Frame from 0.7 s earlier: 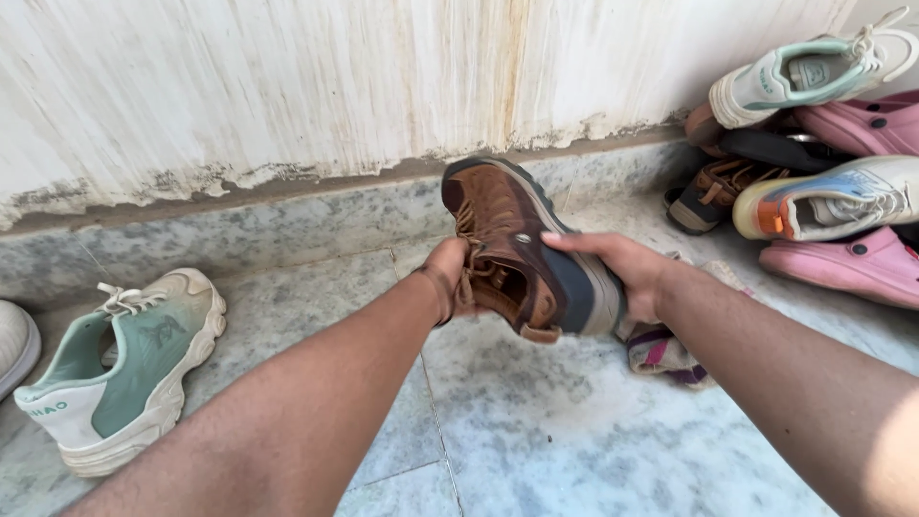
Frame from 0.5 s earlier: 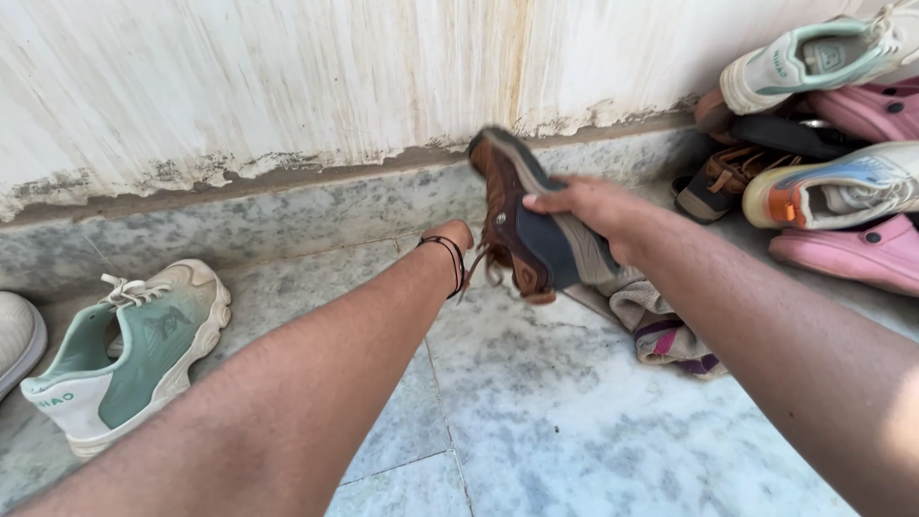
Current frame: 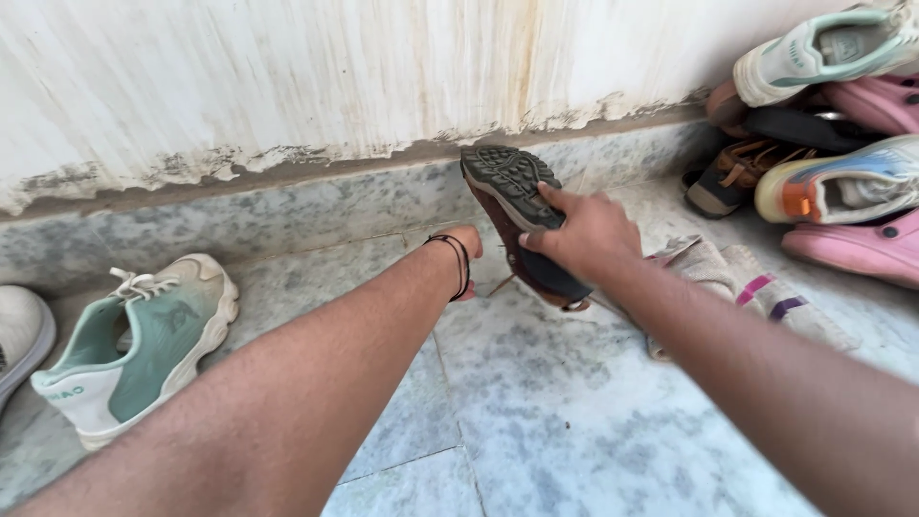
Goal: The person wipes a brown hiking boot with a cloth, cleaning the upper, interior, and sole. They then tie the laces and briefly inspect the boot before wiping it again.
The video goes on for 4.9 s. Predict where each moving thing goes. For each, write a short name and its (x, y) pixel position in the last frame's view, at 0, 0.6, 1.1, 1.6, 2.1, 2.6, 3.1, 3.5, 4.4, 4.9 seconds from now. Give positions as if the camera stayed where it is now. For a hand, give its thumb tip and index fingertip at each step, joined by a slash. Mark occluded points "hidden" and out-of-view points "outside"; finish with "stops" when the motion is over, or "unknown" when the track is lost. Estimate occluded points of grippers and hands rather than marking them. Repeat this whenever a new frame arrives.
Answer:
brown hiking boot: (524, 223) (527, 262) (535, 246) (521, 254) (505, 301) (507, 301) (507, 307) (504, 302) stops
beige cloth with colored stripes: (732, 290) (732, 290) (732, 290) (732, 290) (732, 290) (723, 299) (646, 301) (628, 315) (626, 301) (609, 314)
left hand: (473, 244)/(475, 249) (482, 260)/(480, 261) (484, 265)/(475, 265) (467, 239)/(461, 237) (476, 257)/(465, 256) (488, 252)/(460, 239) (512, 294)/(494, 266) (495, 269)/(502, 253) (499, 245)/(502, 239) (506, 248)/(500, 243)
right hand: (526, 248)/(545, 195) (519, 278)/(538, 230) (542, 237)/(548, 224) (559, 237)/(534, 261) (567, 310)/(566, 289) (598, 309)/(603, 296) (575, 195)/(573, 200) (547, 236)/(550, 225) (540, 252)/(527, 254) (520, 293)/(536, 271)

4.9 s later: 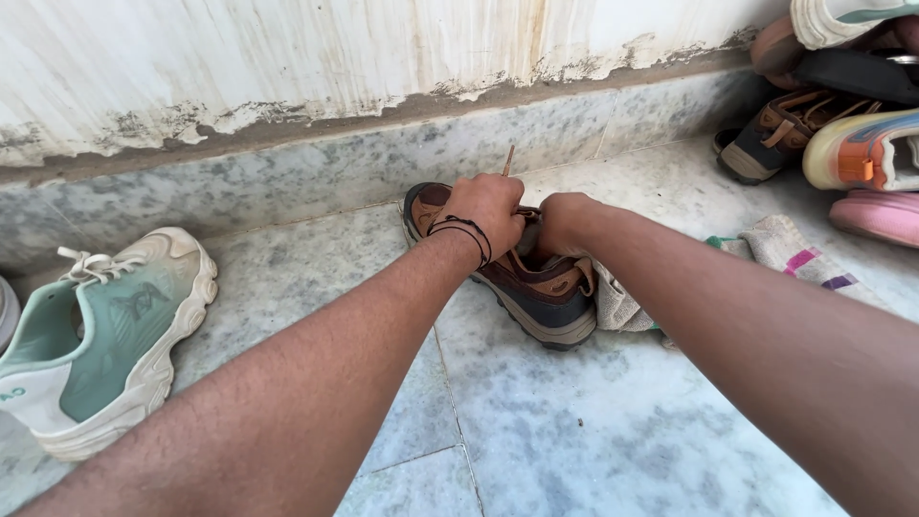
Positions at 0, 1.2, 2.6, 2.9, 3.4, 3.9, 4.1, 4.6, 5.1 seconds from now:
brown hiking boot: (510, 273) (512, 272) (511, 258) (513, 265) (493, 275) (489, 271) (495, 266) (507, 277) (504, 275)
beige cloth with colored stripes: (639, 299) (649, 298) (696, 285) (725, 299) (629, 283) (622, 279) (630, 276) (629, 284) (624, 276)
left hand: (515, 219)/(508, 214) (506, 226)/(505, 210) (507, 202)/(495, 192) (506, 206)/(495, 195) (530, 230)/(495, 222) (530, 230)/(500, 234) stops
right hand: (530, 269)/(549, 244) (557, 247)/(570, 233) (600, 190)/(628, 216) (616, 133)/(641, 171) (549, 240)/(605, 202) (570, 225)/(578, 217) (565, 223)/(571, 214) (560, 229)/(572, 226) (557, 212)/(570, 219)

